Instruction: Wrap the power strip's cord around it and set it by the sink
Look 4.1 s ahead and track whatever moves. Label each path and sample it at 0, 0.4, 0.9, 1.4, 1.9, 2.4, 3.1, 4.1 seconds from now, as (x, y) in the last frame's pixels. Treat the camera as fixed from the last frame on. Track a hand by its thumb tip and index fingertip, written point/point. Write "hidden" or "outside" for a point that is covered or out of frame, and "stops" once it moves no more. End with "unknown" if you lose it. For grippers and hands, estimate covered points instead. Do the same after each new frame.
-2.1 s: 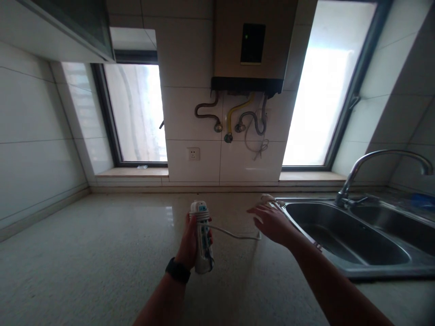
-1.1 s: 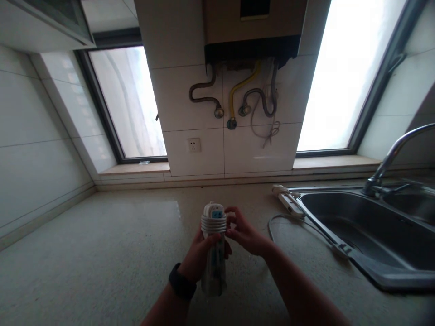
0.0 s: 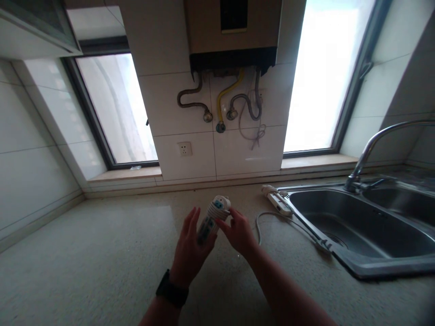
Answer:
white power strip with blue sockets and cord: (212, 220) (213, 220) (213, 238) (215, 238) (223, 214) (213, 211) (215, 236) (221, 210)
left hand: (214, 237)/(200, 210) (212, 237)/(203, 210) (215, 243)/(222, 234) (214, 236)/(219, 227) (228, 234)/(215, 203) (209, 231)/(206, 203) (214, 240)/(222, 224) (214, 231)/(214, 208)
right hand: (217, 221)/(222, 216) (213, 225)/(218, 216) (220, 225)/(219, 212) (222, 221)/(216, 211) (228, 210)/(231, 200) (217, 219)/(219, 204) (222, 222)/(219, 205) (218, 216)/(228, 200)

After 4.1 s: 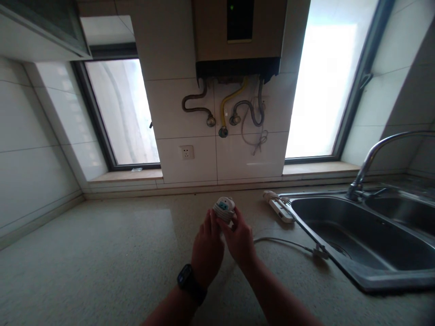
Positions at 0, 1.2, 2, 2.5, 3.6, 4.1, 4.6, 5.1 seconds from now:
white power strip with blue sockets and cord: (223, 216) (218, 234) (224, 218) (216, 224) (216, 234) (215, 219) (208, 218) (209, 233)
left hand: (215, 236)/(215, 212) (220, 246)/(219, 221) (226, 244)/(214, 213) (217, 246)/(208, 209) (223, 233)/(212, 215) (216, 229)/(204, 210) (209, 222)/(202, 207) (202, 217)/(217, 227)
right hand: (220, 221)/(230, 205) (228, 225)/(225, 202) (225, 216)/(235, 201) (222, 223)/(225, 202) (223, 231)/(221, 204) (217, 229)/(219, 206) (219, 229)/(218, 223) (230, 226)/(232, 233)

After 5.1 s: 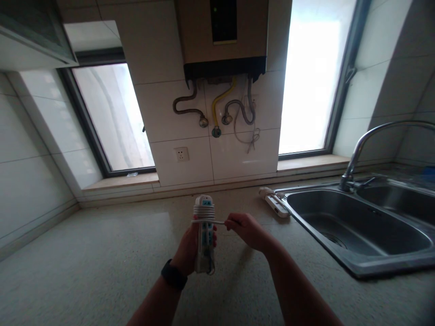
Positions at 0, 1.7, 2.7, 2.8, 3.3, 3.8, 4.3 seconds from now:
white power strip with blue sockets and cord: (205, 233) (223, 284) (214, 266) (212, 261) (210, 247) (208, 242) (211, 244)
left hand: (197, 218)/(213, 227) (229, 270)/(237, 300) (205, 242)/(227, 280) (201, 239)/(226, 274) (198, 227)/(222, 250) (197, 223)/(219, 239) (199, 232)/(220, 248)
right hand: (225, 224)/(228, 232) (224, 251)/(222, 247) (225, 240)/(226, 242) unknown

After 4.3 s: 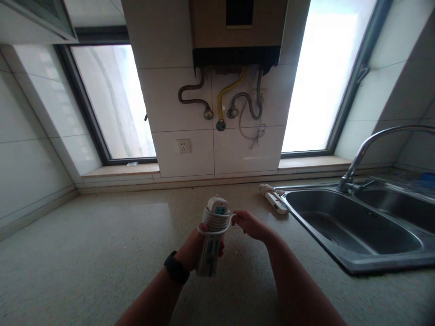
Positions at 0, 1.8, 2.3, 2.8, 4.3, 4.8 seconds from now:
white power strip with blue sockets and cord: (213, 235) (225, 276) (227, 253) (213, 233) (209, 229) (207, 226)
right hand: (232, 219)/(233, 225) (235, 245)/(234, 242) (226, 222)/(230, 218) (225, 223)/(220, 211) (219, 220)/(217, 206) (217, 221)/(212, 208)

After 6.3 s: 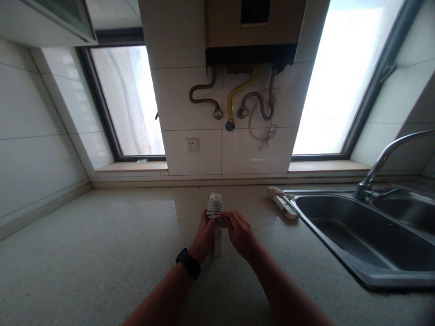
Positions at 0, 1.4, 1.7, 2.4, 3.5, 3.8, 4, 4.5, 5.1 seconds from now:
white power strip with blue sockets and cord: (216, 224) (217, 228) (217, 228) (211, 229) (209, 228) (210, 229) (210, 229) (213, 232) (214, 229)
right hand: (225, 220)/(219, 216) (223, 225)/(225, 219) (223, 226)/(225, 222) (221, 227)/(226, 223) (225, 227)/(225, 220) (225, 227)/(220, 218) (223, 230)/(218, 218) (226, 227)/(224, 224) (226, 227)/(224, 221)

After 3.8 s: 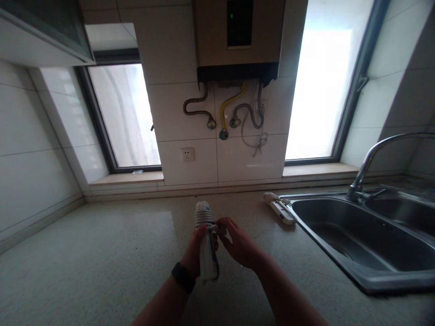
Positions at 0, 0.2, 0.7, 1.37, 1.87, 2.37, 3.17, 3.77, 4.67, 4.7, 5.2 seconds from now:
white power strip with blue sockets and cord: (206, 240) (206, 240) (209, 243) (210, 240) (212, 243) (217, 239) (214, 245) (215, 244) (217, 238) stops
left hand: (205, 225)/(213, 229) (207, 226)/(212, 228) (208, 229)/(216, 232) (206, 223)/(217, 233) (207, 225)/(220, 233) (217, 228)/(218, 225) (212, 224)/(221, 237) (219, 232)/(217, 229) (216, 234)/(214, 220) (215, 233)/(214, 220) (219, 232)/(211, 215)
right hand: (222, 237)/(216, 228) (219, 239)/(214, 227) (222, 237)/(220, 233) (222, 237)/(220, 230) (226, 239)/(224, 234) (225, 232)/(225, 232) (220, 234)/(222, 233) (225, 236)/(230, 237) (227, 227)/(225, 225) (227, 227)/(224, 224) (223, 233)/(224, 217)

